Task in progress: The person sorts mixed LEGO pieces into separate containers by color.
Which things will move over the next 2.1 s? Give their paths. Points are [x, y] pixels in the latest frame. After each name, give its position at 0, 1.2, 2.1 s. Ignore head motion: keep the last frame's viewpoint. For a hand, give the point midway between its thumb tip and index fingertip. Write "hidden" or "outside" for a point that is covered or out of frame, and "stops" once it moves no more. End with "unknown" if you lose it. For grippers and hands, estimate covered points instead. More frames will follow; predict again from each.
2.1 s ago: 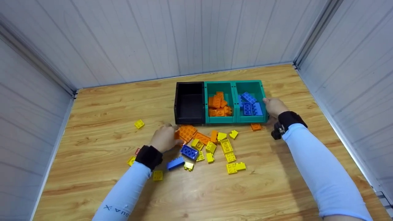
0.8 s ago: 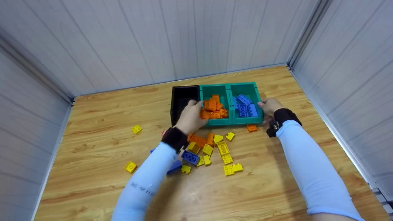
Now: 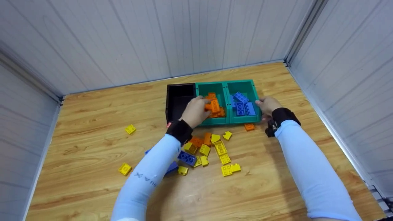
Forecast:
left hand: [208, 107] [179, 139] unknown

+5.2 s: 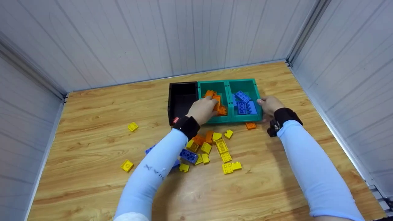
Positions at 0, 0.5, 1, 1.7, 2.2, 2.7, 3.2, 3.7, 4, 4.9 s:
long yellow brick: [222, 146] [222, 146] [223, 147] [211, 122] [188, 113] stops
small yellow brick: [236, 166] [236, 166] [236, 166] [236, 166] [236, 166] [236, 166] [236, 166] [236, 166] [236, 166] [245, 165]
left hand: [215, 108] [222, 126] [222, 146] [208, 123] [186, 104] [169, 98] [169, 104] stops
right hand: [258, 97] [258, 97] [258, 97] [258, 97] [258, 98] [257, 97] [261, 98] [234, 146] [229, 156] [220, 162]

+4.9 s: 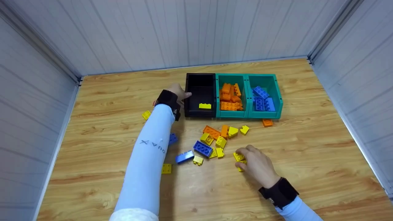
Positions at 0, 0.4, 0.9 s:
yellow square brick: [239, 157] [235, 158] [215, 111]
right hand: [235, 158] [231, 159] [210, 114]

